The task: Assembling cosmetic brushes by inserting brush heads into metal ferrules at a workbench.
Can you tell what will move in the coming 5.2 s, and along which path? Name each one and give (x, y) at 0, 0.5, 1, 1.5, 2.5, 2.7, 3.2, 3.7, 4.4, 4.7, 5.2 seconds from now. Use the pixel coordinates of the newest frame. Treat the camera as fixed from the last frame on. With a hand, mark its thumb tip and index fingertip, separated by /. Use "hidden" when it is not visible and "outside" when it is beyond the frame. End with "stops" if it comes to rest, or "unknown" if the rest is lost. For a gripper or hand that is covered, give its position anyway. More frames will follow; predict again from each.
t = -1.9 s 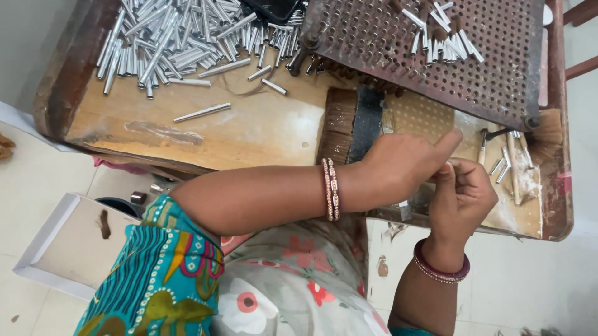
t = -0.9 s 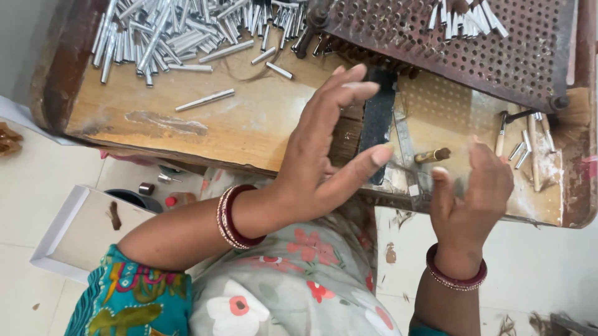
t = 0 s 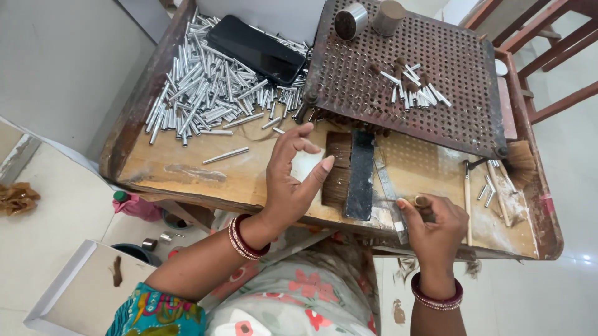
brass shaping tube: (420, 202) (428, 197) (421, 197) (419, 193) (398, 195) stops
brown bristle tuft: hidden hidden hidden hidden (430, 194) (419, 219) (400, 216) (379, 212) (383, 218) (385, 221) (387, 225)
left hand: (327, 159)/(316, 163) (325, 162)/(322, 158) (326, 167)/(323, 163) (324, 168)/(323, 163) (345, 185)/(343, 172) (388, 214)/(384, 191) (394, 224)/(394, 222) (375, 221)/(372, 219) (298, 129)/(298, 123) (283, 123)/(285, 113) (353, 228)/(361, 213)
right hand: (403, 201)/(422, 199) (413, 195)/(428, 194) (399, 198)/(415, 197) (399, 195)/(414, 196) (447, 193)/(440, 200) (445, 225)/(432, 224) (408, 238)/(408, 219) (376, 241)/(385, 210) (417, 231)/(424, 225) (410, 226)/(415, 221) (400, 231)/(394, 226)

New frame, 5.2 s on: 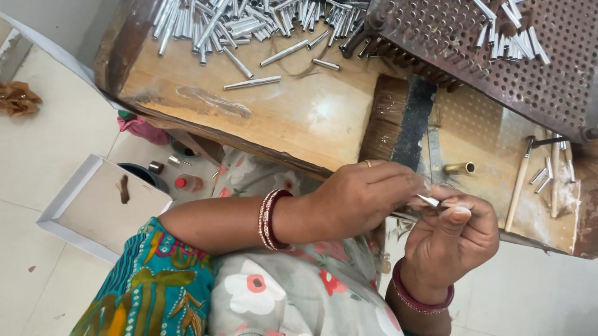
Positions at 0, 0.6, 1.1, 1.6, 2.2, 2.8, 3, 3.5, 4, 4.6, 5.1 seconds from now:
brown bristle tuft: (443, 204) hidden hidden hidden hidden hidden hidden hidden hidden hidden (429, 206)
silver metal ferrule: (427, 200) (427, 205) (420, 204) (420, 211) (397, 167) (389, 142) (390, 146) (397, 158) (419, 219) (411, 225) (436, 229)
thin wooden-handled brush: (519, 185) (519, 185) (519, 185) (519, 185) (519, 185) (433, 214) (429, 211) (488, 186) (490, 171) stops
left hand: (403, 200)/(420, 187) (403, 203)/(422, 190) (410, 206)/(416, 194) (411, 217)/(416, 205) (403, 184)/(400, 182) (389, 155)/(392, 156) (391, 159)/(393, 158) (398, 169)/(395, 176) (412, 208)/(415, 199) (409, 195)/(406, 205) (420, 225)/(415, 226)
right hand: (462, 215)/(448, 206) (447, 206)/(453, 205) (446, 231)/(457, 212) (407, 267)/(451, 198) (493, 177)/(498, 179) (435, 218)/(445, 222) (430, 212)/(440, 215) (482, 212)/(487, 205) (413, 230)/(417, 216) (407, 239)/(415, 226) (378, 245)/(385, 244)

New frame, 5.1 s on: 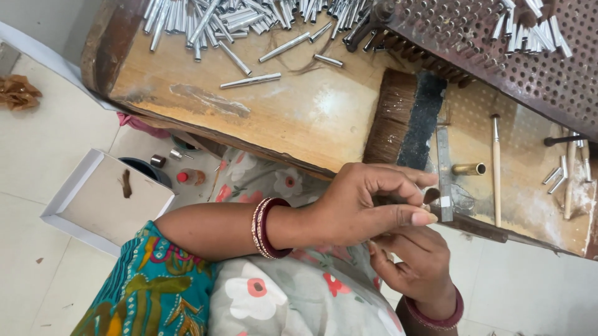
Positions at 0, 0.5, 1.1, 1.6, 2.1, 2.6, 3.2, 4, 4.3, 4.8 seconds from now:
brass shaping tube: (469, 169) (469, 169) (469, 169) (469, 169) (469, 169) (469, 169) (469, 169) (469, 169) (477, 166) (490, 160)
brown bristle tuft: (431, 196) (460, 205) (443, 212) hidden hidden hidden hidden hidden hidden hidden
silver metal ferrule: (438, 220) (458, 222) (443, 225) hidden hidden hidden hidden hidden hidden hidden
brown bristle tuft: hidden hidden hidden hidden hidden hidden (428, 173) (512, 176) hidden hidden
left hand: (422, 217)/(416, 217) (414, 253)/(400, 231) (396, 244)/(387, 233) (388, 155)/(417, 81) (425, 180)/(409, 95) (371, 158)/(378, 123) (373, 173)/(372, 155) (443, 192)/(448, 163) (492, 170)/(519, 128) (474, 185)/(514, 129)
right hand: (379, 236)/(386, 236) (458, 231)/(472, 229) (449, 232)/(450, 231) (556, 116)/(571, 100) (417, 170)/(428, 160) (383, 161)/(393, 163) (433, 182)/(447, 183) (523, 187)/(520, 183) (498, 166)/(493, 172) (460, 179)/(516, 140)

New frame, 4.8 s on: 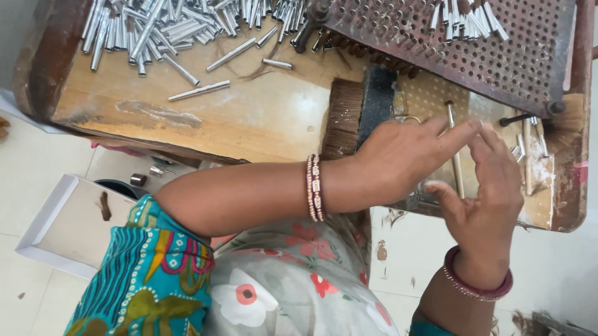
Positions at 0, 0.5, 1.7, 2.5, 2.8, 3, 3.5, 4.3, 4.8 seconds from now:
brass shaping tube: (447, 152) (456, 147) (443, 152) (429, 155) stops
brown bristle tuft: hidden hidden hidden (450, 180) (438, 197) (426, 190) (403, 186) hidden hidden
left hand: (440, 178)/(472, 119) (401, 142)/(395, 112) (342, 120)/(334, 106) (398, 176)/(392, 151) (423, 197)/(416, 195) (415, 199)/(406, 197) (386, 177)/(382, 177) (379, 136)/(373, 123) (291, 16)/(299, 1)
right hand: (424, 174)/(474, 130) (434, 140)/(453, 142) (419, 148)/(438, 154) (480, 195)/(465, 189) (456, 210)/(445, 204) (433, 217)/(435, 189) (373, 198)/(416, 163) (428, 197)/(436, 185) (446, 191)/(447, 184)

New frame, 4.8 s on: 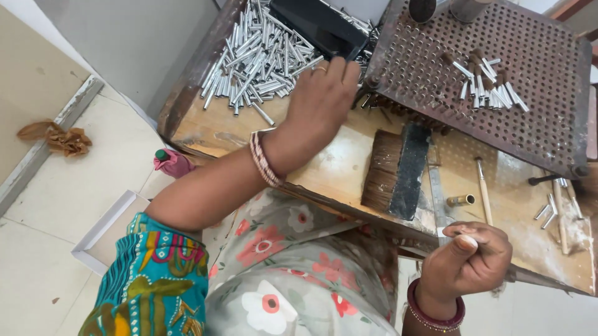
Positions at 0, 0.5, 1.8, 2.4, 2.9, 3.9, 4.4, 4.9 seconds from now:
thin wooden-handled brush: (486, 200) (486, 200) (486, 200) (486, 200) (486, 200) (437, 242) (482, 216) (482, 216)
silver metal ferrule: hidden (404, 259) (399, 232) (407, 241) (387, 203) (383, 195) (411, 240) (403, 250)
left hand: (341, 88)/(348, 78) (397, 268)/(404, 260) (391, 234)/(395, 224) (397, 247)/(397, 236) (388, 218)/(392, 212) (388, 211)/(388, 210) (404, 252)/(407, 242) (395, 226)/(397, 228)
right hand: (467, 239)/(468, 235) (443, 241)/(445, 235) (421, 269)/(442, 223) (395, 287)/(431, 226) (488, 204)/(493, 201) (439, 243)/(449, 246) (406, 255)/(413, 243) (402, 261)/(413, 253)

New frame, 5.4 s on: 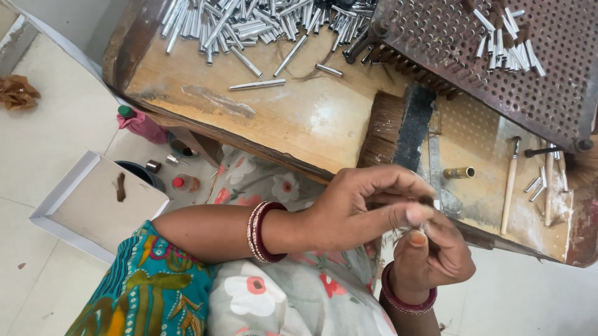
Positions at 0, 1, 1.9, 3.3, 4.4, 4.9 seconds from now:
silver metal ferrule: (420, 228) (410, 230) (417, 217) (417, 221) (410, 221) (405, 235)
left hand: (411, 199)/(422, 199) (420, 220)/(408, 230) (417, 231)/(411, 219) (411, 203)/(413, 196) (404, 200)/(398, 199) (417, 228)/(414, 223)
right hand: (416, 237)/(420, 221) (407, 235)/(443, 238) (404, 227)/(416, 216) (412, 231)/(413, 223) (404, 231)/(408, 223) (403, 246)/(414, 235)

